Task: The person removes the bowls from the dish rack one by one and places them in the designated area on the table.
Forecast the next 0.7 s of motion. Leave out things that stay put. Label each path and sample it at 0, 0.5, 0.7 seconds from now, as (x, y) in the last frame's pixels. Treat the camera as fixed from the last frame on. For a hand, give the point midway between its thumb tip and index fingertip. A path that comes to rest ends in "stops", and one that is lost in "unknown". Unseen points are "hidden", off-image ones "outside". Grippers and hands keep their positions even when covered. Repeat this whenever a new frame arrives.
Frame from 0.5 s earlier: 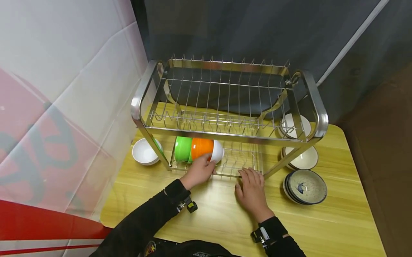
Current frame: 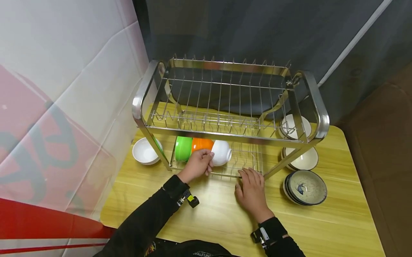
white bowl: (221, 153) (215, 171) (198, 180)
left hand: (220, 156) (210, 176) (192, 185)

